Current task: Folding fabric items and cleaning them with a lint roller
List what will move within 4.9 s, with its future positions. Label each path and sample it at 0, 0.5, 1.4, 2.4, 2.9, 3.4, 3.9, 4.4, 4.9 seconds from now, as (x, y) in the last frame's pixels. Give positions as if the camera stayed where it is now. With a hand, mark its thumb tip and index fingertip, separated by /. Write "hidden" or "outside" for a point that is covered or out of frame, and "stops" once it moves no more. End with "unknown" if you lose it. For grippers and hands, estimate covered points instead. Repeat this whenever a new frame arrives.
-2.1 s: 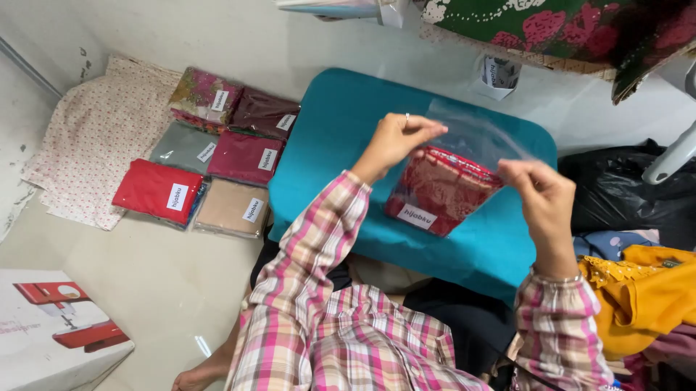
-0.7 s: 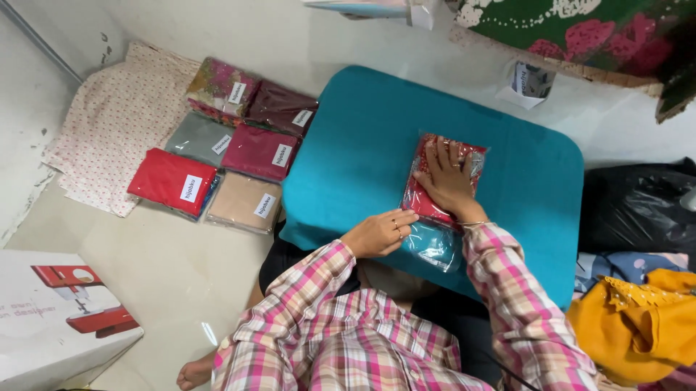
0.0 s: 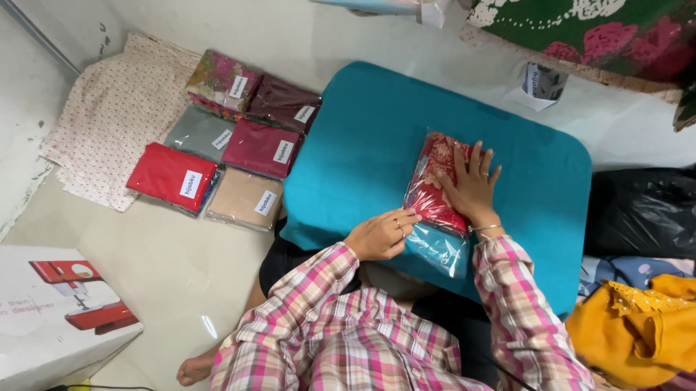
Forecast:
left hand: (405, 238)/(404, 232) (408, 236)/(407, 229) (404, 239)/(400, 235) (419, 198)/(408, 203) (414, 193)/(406, 191) (414, 191)/(406, 191) (413, 192)/(406, 184) stops
right hand: (439, 174)/(456, 147) (420, 197)/(430, 167) (469, 263)/(467, 258) (468, 215)/(469, 199) (420, 195)/(427, 166) (420, 193)/(425, 167) (428, 181)/(430, 161) (416, 169)/(424, 146) (446, 170)/(460, 146)

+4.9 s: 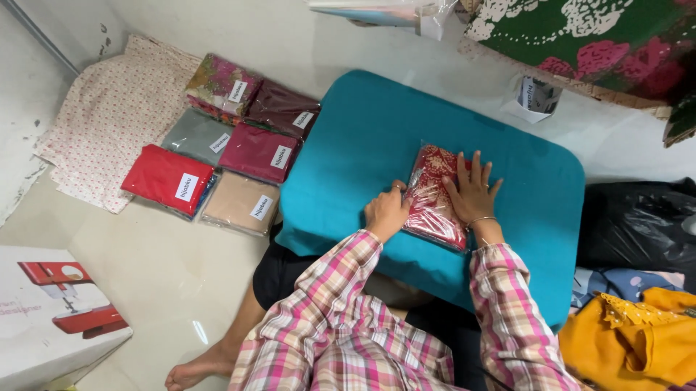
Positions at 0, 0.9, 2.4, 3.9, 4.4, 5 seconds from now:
red floral scarf in clear plastic bag: (439, 197) (446, 187) (424, 217) (424, 214) (345, 197) (119, 244)
left hand: (410, 200)/(405, 192) (425, 239)/(432, 185) (432, 193)/(436, 172) (418, 182)/(409, 179) (327, 189)/(324, 182) (104, 241)/(87, 241)
right hand: (444, 178)/(459, 155) (459, 226)/(463, 214) (437, 195)/(445, 173) (456, 196)/(465, 188) (460, 206)/(457, 198) (417, 258)/(428, 227)

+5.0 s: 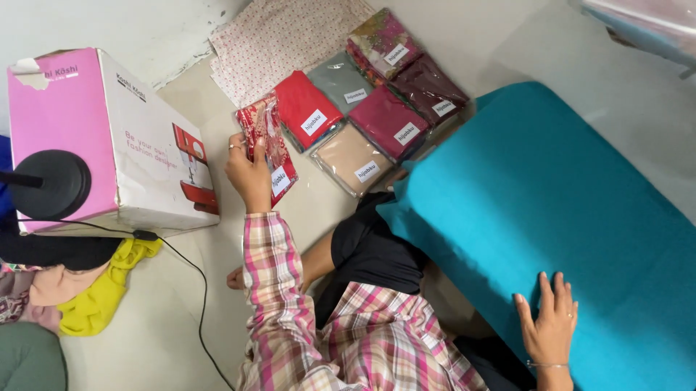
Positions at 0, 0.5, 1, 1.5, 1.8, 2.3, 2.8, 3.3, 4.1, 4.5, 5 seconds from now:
red floral scarf in clear plastic bag: (269, 150) (280, 153) (347, 158) (344, 166) (291, 166) (293, 108) (290, 91) (291, 107) (290, 104) (308, 112) (308, 112)
left hand: (260, 142)/(249, 136) (273, 145)/(263, 140) (326, 156)/(324, 153) (322, 164)/(323, 166) (267, 172)/(269, 173) (269, 114)/(274, 115) (262, 88)/(264, 90) (266, 103)/(265, 100) (268, 104)/(252, 117) (331, 118)/(307, 110) (519, 252)/(532, 226)
right hand: (515, 299)/(544, 276) (522, 296)/(547, 278) (523, 294)/(547, 276) (522, 293)/(545, 275) (523, 287)/(546, 271) (526, 291)/(546, 275) (522, 297)/(544, 283) (516, 299)/(538, 286) (514, 296)/(537, 282) (508, 279)/(533, 261) (600, 371)/(620, 356)

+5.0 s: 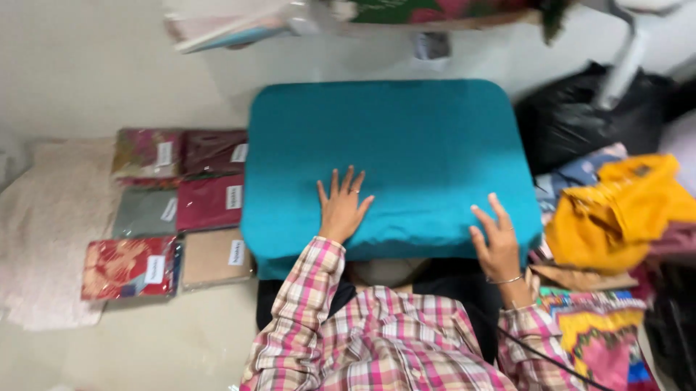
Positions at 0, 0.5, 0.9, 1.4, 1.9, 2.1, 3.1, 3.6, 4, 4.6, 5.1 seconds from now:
pink, blue and maroon patterned scarf: (598, 342) (598, 342) (610, 356) (609, 352) (537, 169) (450, 168) (440, 167) (459, 168) (426, 165) (420, 182) (422, 184)
left hand: (371, 199)/(362, 175) (375, 195)/(366, 170) (381, 193)/(373, 168) (376, 189)/(366, 164) (375, 192)/(369, 167) (365, 199)/(365, 179) (453, 159)/(453, 157) (433, 141)/(431, 136) (304, 194)/(305, 195) (356, 207)/(359, 183) (411, 155)/(435, 102)
right hand: (473, 228)/(473, 209) (594, 267)/(634, 265) (554, 308)/(608, 304) (647, 325)/(634, 322) (515, 212)/(483, 180) (452, 207)/(449, 178) (445, 207)/(447, 194) (438, 235)/(448, 212) (454, 209)/(458, 211) (460, 199)/(466, 184) (442, 197)/(444, 187)

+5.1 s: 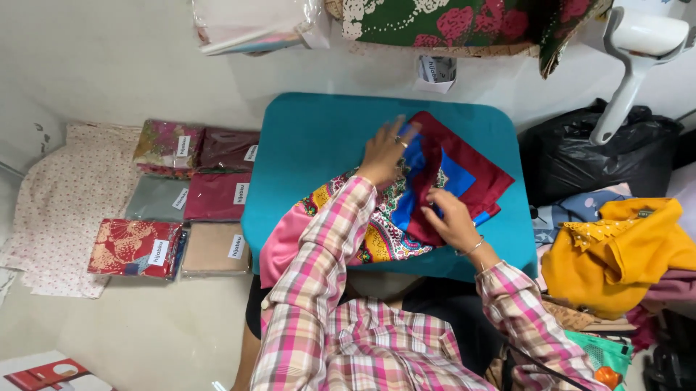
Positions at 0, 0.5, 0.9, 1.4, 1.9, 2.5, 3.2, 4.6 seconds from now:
pink, blue and maroon patterned scarf: (402, 198) (408, 191) (401, 190) (379, 204) (372, 208) (372, 204) (367, 208) (366, 210)
left hand: (396, 172)/(416, 123) (403, 200)/(419, 184) (400, 213)/(402, 201) (318, 186)/(333, 160) (290, 198)/(284, 189) (423, 188)/(422, 171) (437, 199)/(436, 193) (457, 220)/(462, 217)
right hand: (424, 210)/(426, 200) (421, 208)/(421, 200) (410, 220)/(417, 198) (470, 197)/(465, 188) (458, 184)/(459, 175) (460, 224)/(457, 214) (454, 212)/(454, 206) (470, 235)/(470, 224)

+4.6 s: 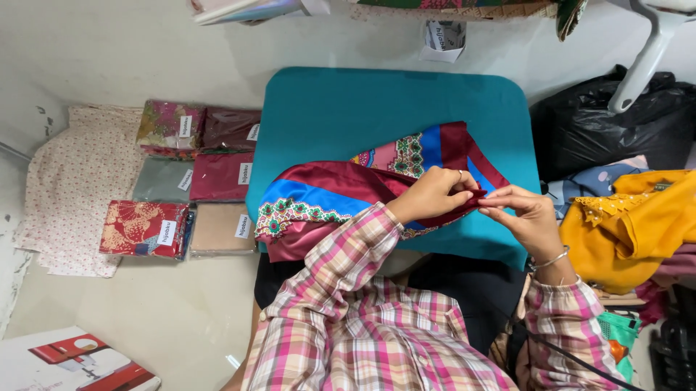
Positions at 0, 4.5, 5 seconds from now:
pink, blue and maroon patterned scarf: (375, 187) (335, 299) (415, 188)
left hand: (469, 197)/(474, 193) (242, 139)/(201, 116) (304, 109)/(279, 86)
right hand: (482, 211)/(482, 201) (684, 141)/(685, 118) (547, 117)/(591, 97)

